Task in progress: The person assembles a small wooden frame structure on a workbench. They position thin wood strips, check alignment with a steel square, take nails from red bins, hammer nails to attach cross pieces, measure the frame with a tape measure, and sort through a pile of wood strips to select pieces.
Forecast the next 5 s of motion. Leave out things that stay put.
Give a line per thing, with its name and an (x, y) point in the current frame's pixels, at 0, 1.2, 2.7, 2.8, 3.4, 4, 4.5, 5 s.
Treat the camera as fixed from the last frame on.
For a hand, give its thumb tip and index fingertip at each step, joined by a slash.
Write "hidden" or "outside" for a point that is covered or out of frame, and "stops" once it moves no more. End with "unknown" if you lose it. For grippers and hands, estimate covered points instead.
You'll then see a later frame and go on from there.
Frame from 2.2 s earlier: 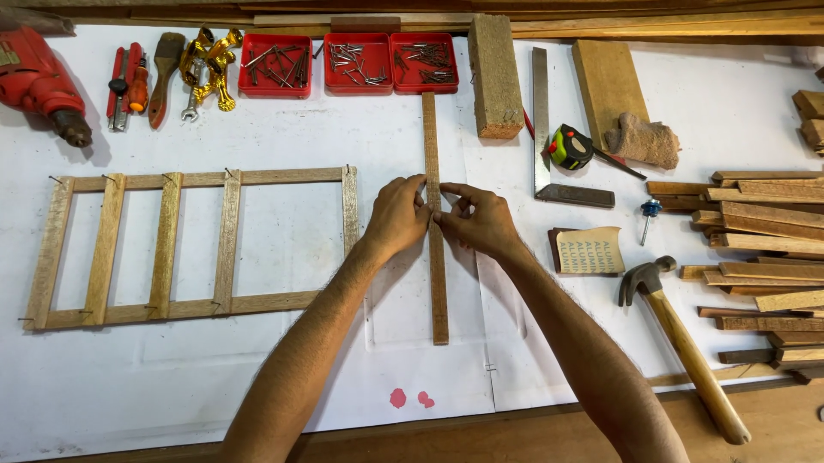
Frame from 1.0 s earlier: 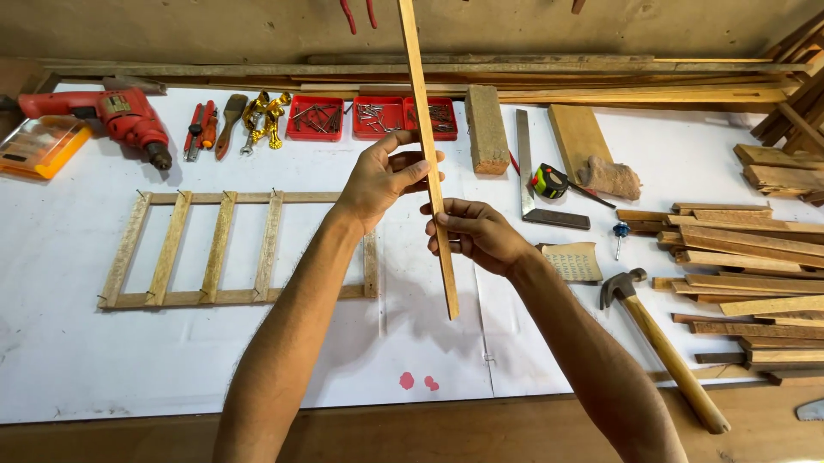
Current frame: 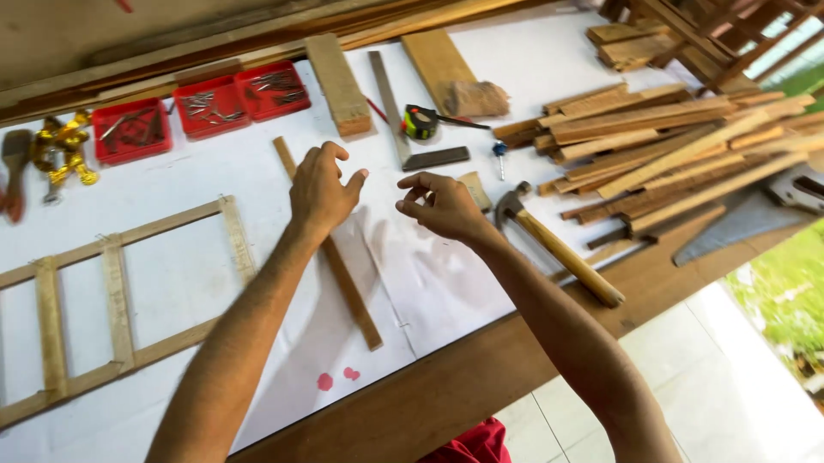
reddish-brown thin wood strip: hidden (617, 152) (379, 140) (350, 149) (315, 168) (353, 177) (474, 163) (604, 140)
left hand: (365, 174)/(344, 158) (570, 171)/(563, 155) (166, 161)/(203, 167) (114, 170)/(158, 178) (71, 188)/(107, 197) (129, 165)/(145, 194) (339, 150)/(340, 155) (550, 159)/(536, 152)
right hand: (401, 206)/(402, 187) (606, 170)/(625, 141) (385, 146)/(377, 133) (352, 153)/(343, 143) (305, 173)/(297, 162) (339, 180)/(351, 190) (476, 167)/(482, 161) (607, 141)/(608, 126)

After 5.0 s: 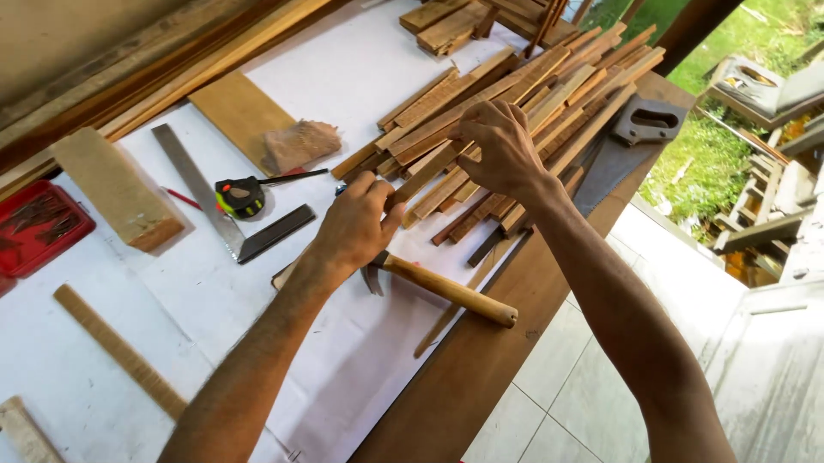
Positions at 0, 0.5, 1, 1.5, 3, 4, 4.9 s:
long thin wood strip: (148, 379) (148, 379) (148, 379) (148, 379) (178, 329) (173, 315) (155, 320)
reddish-brown thin wood strip: (466, 138) (497, 115) (492, 128) stops
thick wooden block: (118, 189) (118, 189) (118, 189) (118, 189) (118, 189) (97, 196) (106, 198)
left hand: (403, 206)/(388, 202) (453, 179)/(438, 174) (404, 183)/(395, 168) (144, 297)/(124, 286) (144, 309)/(145, 315) (138, 294)/(142, 304) (99, 300)/(98, 292)
right hand: (458, 156)/(452, 142) (472, 164)/(479, 142) (440, 172)/(445, 148) (203, 263)/(202, 247) (135, 298)/(108, 256) (127, 262)/(113, 209) (133, 312)/(144, 293)

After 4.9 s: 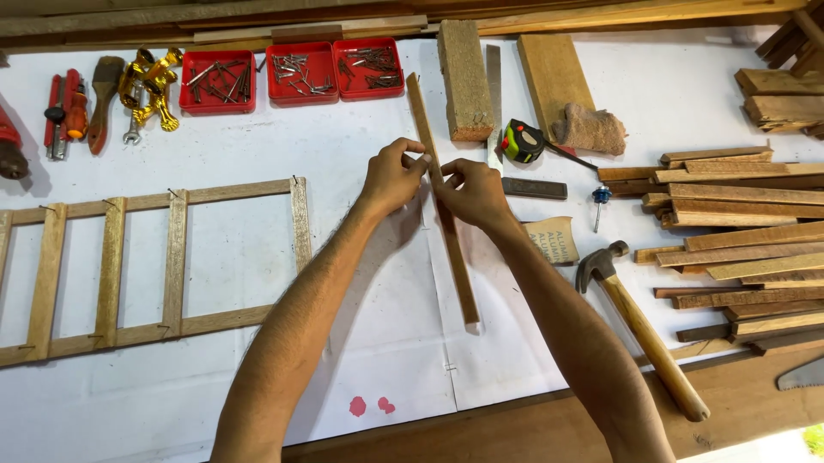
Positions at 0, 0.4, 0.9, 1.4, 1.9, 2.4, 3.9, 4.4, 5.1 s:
long thin wood strip: (443, 201) (453, 117) (429, 182) (438, 218) (434, 210) stops
folded sandpaper: (550, 240) (550, 240) (550, 240) (550, 240) (550, 240) (550, 240) (531, 260) (465, 242) (437, 204)
left hand: (427, 159)/(422, 152) (450, 145)/(441, 113) (422, 161)/(413, 137) (433, 193)/(424, 183) (430, 185)/(422, 166) (427, 186)/(420, 173) (523, 278)/(514, 237) (453, 254)/(450, 245) (409, 224)/(416, 206)
right hand: (436, 184)/(442, 175) (454, 177)/(448, 150) (437, 192)/(434, 161) (442, 203)/(442, 190) (438, 186)/(439, 179) (437, 186)/(438, 177) (532, 273)/(545, 236) (487, 256)/(470, 244) (442, 227)/(429, 208)

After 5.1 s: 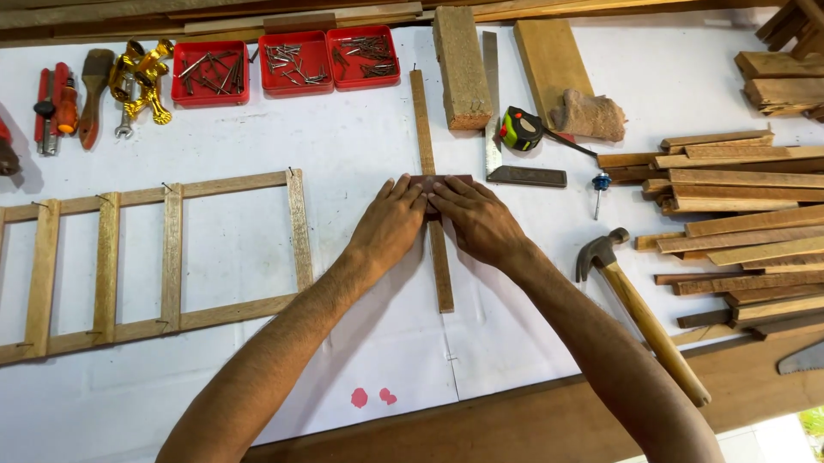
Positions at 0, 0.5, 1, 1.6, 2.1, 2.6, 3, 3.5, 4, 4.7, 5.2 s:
folded sandpaper: (440, 193) (427, 145) (444, 231) (438, 162) (437, 200) (440, 187) (433, 150) (440, 240) (437, 168) (435, 246) (438, 172)
left hand: (411, 215)/(419, 196) (394, 168)/(408, 151) (413, 249)/(427, 219) (413, 185)/(419, 162) (411, 208)/(424, 182) (416, 212)/(420, 186) (405, 167)/(414, 141) (416, 262)/(427, 229) (414, 202)/(421, 173) (412, 261)/(426, 225) (416, 199)/(418, 171)
right hand: (446, 217)/(433, 198) (435, 172)/(422, 152) (468, 251)/(439, 228) (444, 188)/(428, 162) (470, 206)/(437, 191) (447, 211)/(435, 184) (441, 167)/(429, 145) (459, 260)/(436, 234) (449, 196)/(430, 170) (476, 257)/(441, 230) (449, 196)/(432, 174)

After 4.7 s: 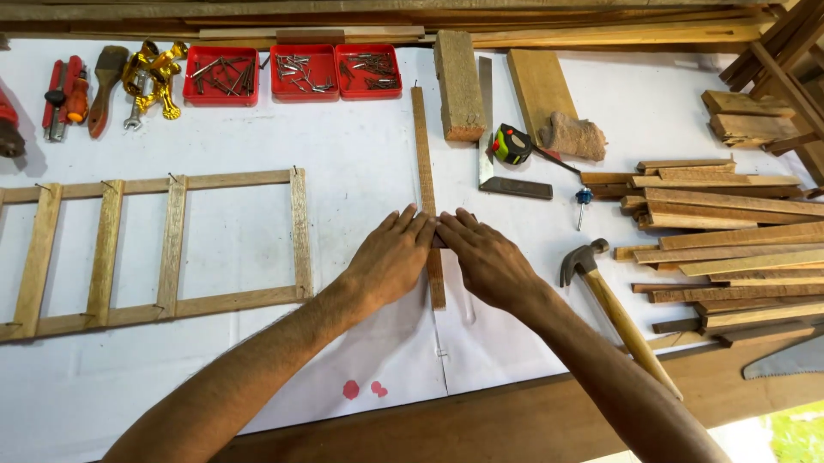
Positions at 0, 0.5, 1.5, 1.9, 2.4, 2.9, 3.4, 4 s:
long thin wood strip: (427, 197) (427, 197) (427, 197) (427, 197) (427, 197) (439, 207) (436, 211) (442, 160)
folded sandpaper: (436, 233) (438, 180) (436, 179) (435, 149) (514, 209) (529, 226) (544, 242) (544, 242)
left hand: (412, 251)/(426, 218) (417, 197)/(419, 171) (415, 197)/(418, 171) (418, 164)/(419, 140) (494, 219)/(506, 206) (464, 228)/(433, 228) (431, 226)/(423, 238) (420, 238)/(422, 250)
right hand: (472, 249)/(440, 223) (448, 194)/(433, 173) (447, 193)/(430, 173) (446, 161)/(432, 140) (549, 230)/(521, 212) (502, 231)/(499, 212) (485, 208)/(480, 194) (456, 181)/(439, 167)

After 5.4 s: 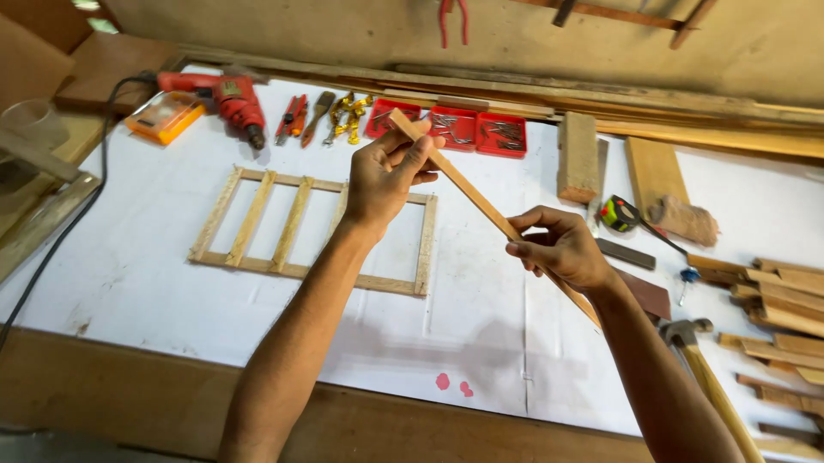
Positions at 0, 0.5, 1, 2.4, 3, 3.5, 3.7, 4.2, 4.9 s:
long thin wood strip: (494, 216) (598, 211) (564, 188) (157, 219) (158, 273) (164, 269) (163, 273) (152, 273) (152, 273)
left hand: (425, 139)/(430, 125) (610, 231)/(605, 225) (572, 191)/(563, 188) (171, 229)/(116, 208) (145, 281)/(113, 270) (157, 274)/(122, 259) (161, 275)/(124, 256) (245, 225)/(228, 207) (345, 214)/(330, 192)
right hand: (511, 247)/(508, 231) (620, 240)/(604, 248) (658, 288)/(650, 276) (263, 248)/(259, 228) (224, 280)/(222, 273) (220, 275)/(219, 275) (216, 281)/(212, 268) (290, 237)/(293, 225) (403, 232)/(404, 212)

